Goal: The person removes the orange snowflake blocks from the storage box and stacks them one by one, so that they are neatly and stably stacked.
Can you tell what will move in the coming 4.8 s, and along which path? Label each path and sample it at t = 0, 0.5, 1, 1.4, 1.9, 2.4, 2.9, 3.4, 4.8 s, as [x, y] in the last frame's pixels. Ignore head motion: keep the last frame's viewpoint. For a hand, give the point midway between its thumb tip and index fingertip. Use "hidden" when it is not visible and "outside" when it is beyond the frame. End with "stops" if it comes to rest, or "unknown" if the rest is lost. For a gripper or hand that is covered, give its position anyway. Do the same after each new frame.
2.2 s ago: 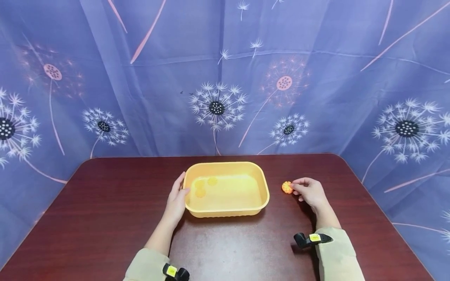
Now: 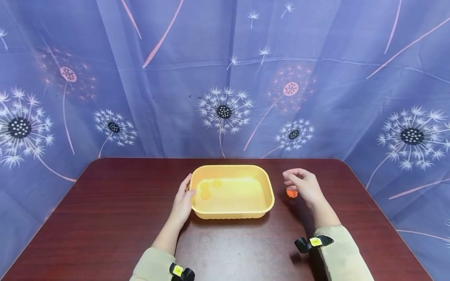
right hand: [286, 174] [270, 172] [252, 172] [239, 174] [225, 177] [219, 177] [218, 180] [219, 182] [218, 191]

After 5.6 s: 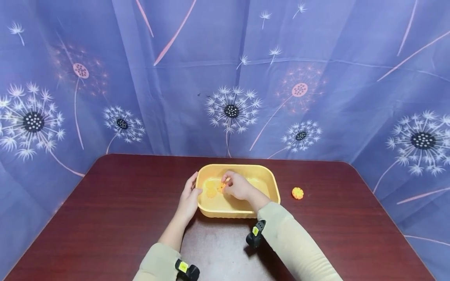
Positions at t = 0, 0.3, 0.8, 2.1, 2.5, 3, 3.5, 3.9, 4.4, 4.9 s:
orange snowflake block: [222, 187] [222, 184] [226, 179] [252, 174] [262, 173] [273, 174] [283, 175] [287, 173] [297, 175] [300, 181]
right hand: [226, 187] [225, 184] [229, 177] [256, 174] [265, 172] [277, 174] [287, 174] [292, 173] [301, 176] [305, 181]

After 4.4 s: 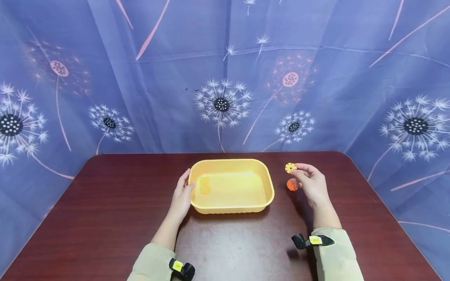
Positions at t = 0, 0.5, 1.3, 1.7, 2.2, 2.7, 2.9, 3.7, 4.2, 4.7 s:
orange snowflake block: [290, 168] [293, 173] [293, 181] [292, 182] stops
right hand: [295, 168] [299, 173] [298, 178] [299, 179] [300, 179] [300, 180] [301, 178] [290, 171] [275, 169] [252, 170]

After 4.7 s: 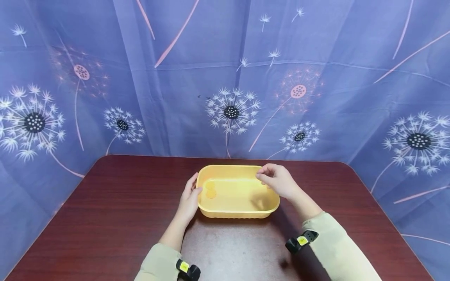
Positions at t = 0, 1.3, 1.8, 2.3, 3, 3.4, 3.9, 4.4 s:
right hand: [259, 176] [221, 186] [217, 187] [217, 190] [215, 196] [214, 197] [214, 198] [217, 195]

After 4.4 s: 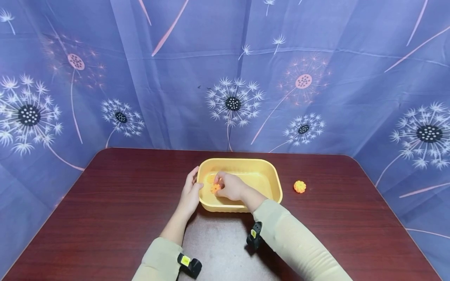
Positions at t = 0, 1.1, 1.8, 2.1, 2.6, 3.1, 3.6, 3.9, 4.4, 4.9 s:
orange snowflake block: [216, 188] [219, 183] [223, 174] [231, 170] [237, 170] [242, 170] [250, 169] [256, 169] [266, 168] [277, 167]
right hand: [218, 190] [221, 183] [225, 175] [233, 171] [240, 170] [245, 171] [253, 170] [259, 169] [269, 168] [279, 167]

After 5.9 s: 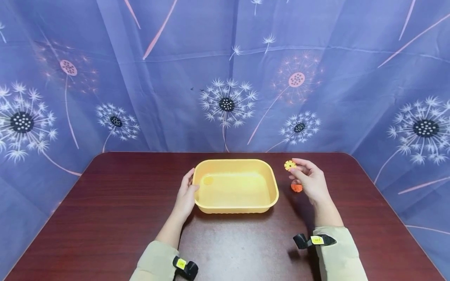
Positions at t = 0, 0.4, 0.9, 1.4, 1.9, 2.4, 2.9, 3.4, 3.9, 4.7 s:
orange snowflake block: [290, 165] [298, 168] [298, 175] [298, 179] [298, 182] [297, 183] stops
right hand: [293, 164] [301, 169] [302, 173] [303, 177] [304, 179] [303, 179] [303, 180] [305, 178] [305, 172] [285, 170]

